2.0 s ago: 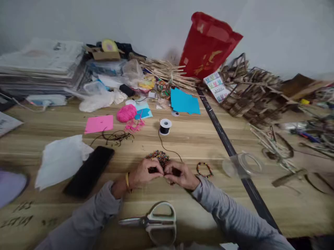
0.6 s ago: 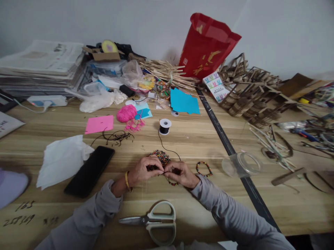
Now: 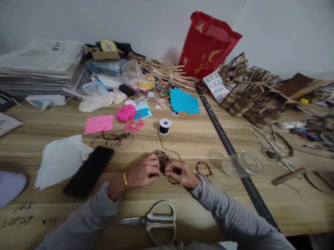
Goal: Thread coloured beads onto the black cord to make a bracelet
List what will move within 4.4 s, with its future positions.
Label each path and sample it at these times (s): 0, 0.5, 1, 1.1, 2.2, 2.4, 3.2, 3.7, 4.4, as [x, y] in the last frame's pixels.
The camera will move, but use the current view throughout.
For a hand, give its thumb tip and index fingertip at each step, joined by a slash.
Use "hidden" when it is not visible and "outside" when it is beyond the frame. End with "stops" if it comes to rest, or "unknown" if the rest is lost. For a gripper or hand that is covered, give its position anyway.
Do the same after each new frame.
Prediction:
left hand: [161, 177]/[160, 179] [160, 176]/[160, 178] [162, 172]/[161, 173] stops

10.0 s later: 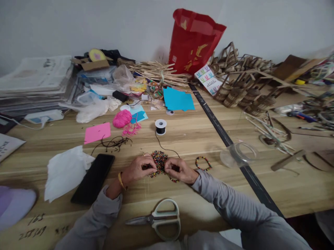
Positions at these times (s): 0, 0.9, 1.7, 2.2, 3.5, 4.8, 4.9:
small reddish bead: hidden hidden [162, 181] [163, 182] [162, 170] stops
left hand: [158, 170]/[155, 172] [151, 176]/[152, 180] [155, 174]/[155, 178] [159, 182]/[162, 185] [162, 171]/[162, 170] stops

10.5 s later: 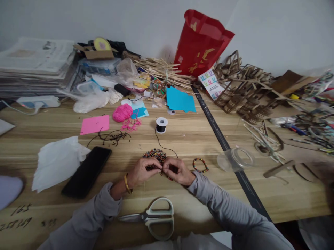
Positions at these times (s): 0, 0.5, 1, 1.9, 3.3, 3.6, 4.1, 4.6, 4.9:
left hand: [161, 170]/[162, 170] [161, 170]/[161, 169] [161, 170]/[160, 170] [162, 171]/[159, 172] [163, 169]/[160, 171] [162, 168]/[159, 170] [162, 171]/[161, 173] [163, 175]/[163, 176] [164, 177]/[164, 177]

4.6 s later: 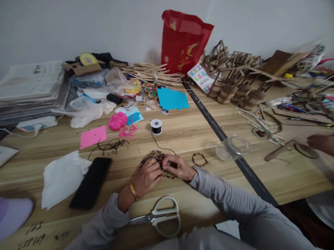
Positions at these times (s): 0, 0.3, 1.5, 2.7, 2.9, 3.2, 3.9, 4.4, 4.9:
left hand: [163, 175]/[164, 176] [165, 176]/[165, 177] [159, 167]/[160, 167] stops

